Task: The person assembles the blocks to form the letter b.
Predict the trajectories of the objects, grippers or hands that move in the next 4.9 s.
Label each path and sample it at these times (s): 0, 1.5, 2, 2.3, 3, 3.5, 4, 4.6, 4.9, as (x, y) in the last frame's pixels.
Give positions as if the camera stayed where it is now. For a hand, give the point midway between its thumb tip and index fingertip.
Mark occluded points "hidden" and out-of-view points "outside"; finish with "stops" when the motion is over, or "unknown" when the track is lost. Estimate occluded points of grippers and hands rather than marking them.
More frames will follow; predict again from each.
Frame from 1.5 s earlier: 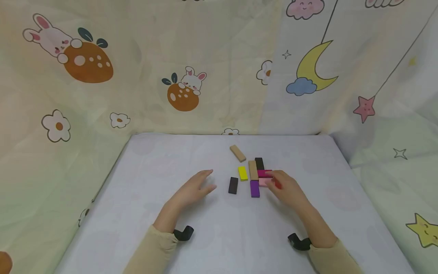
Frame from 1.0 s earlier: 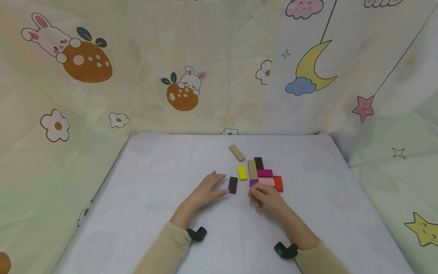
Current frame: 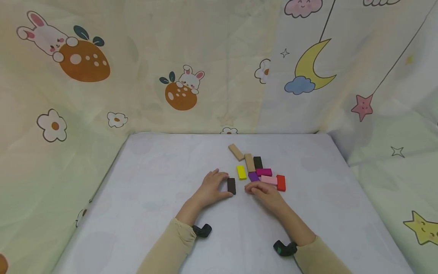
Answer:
dark brown block: (231, 186) (223, 197) stops
yellow block: (241, 172) (241, 172) (240, 171) (239, 174) (237, 175) (236, 176) (231, 174) (223, 180) (223, 181)
left hand: (232, 187) (223, 199) stops
right hand: (249, 190) (249, 191) (242, 185) (242, 184) (240, 176) (238, 176) (233, 175) (225, 180) (225, 181)

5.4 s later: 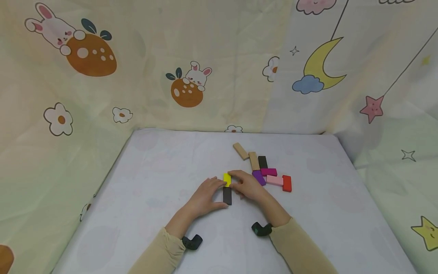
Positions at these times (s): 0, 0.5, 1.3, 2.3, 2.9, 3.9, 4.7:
plain wooden block: (254, 161) (254, 161) (254, 161) (250, 167) (250, 168) (241, 169) (228, 164)
right hand: (230, 180) (230, 180) (246, 174) (251, 172) (251, 169) (242, 169) (228, 164)

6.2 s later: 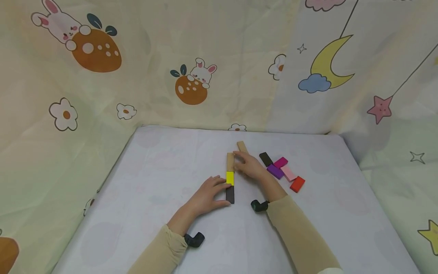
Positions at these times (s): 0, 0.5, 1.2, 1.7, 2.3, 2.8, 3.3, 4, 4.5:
plain wooden block: (242, 148) (242, 148) (241, 150) (241, 150) (239, 147) (233, 144) stops
right hand: (235, 158) (250, 153) (246, 149) (245, 149) (243, 146) (236, 143) (233, 144) (234, 143) (238, 148)

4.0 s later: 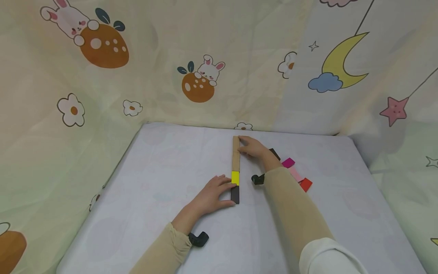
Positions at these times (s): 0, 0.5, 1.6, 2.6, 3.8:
dark green block: (274, 154) (274, 154) (267, 155) (266, 157) (249, 157)
right hand: (240, 143) (245, 148) (269, 160) (271, 158) (255, 158)

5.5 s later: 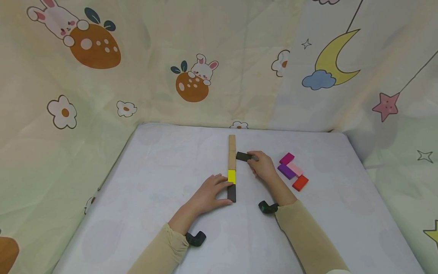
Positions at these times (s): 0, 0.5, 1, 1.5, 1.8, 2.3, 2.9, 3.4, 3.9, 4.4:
right hand: (250, 157) (250, 157) (262, 165) (303, 172) (315, 174) (309, 181) (302, 190) (302, 191) (299, 191) (298, 192)

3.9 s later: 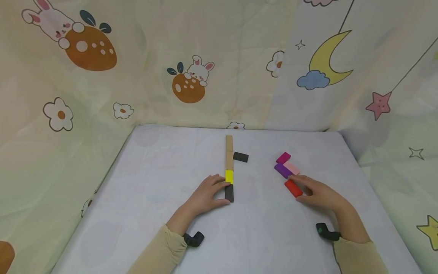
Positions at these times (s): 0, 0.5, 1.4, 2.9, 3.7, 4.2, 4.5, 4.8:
red block: (294, 189) (293, 188) (293, 186) (261, 164) (256, 162) stops
right hand: (296, 190) (295, 191) (297, 190) (266, 167) (261, 164) stops

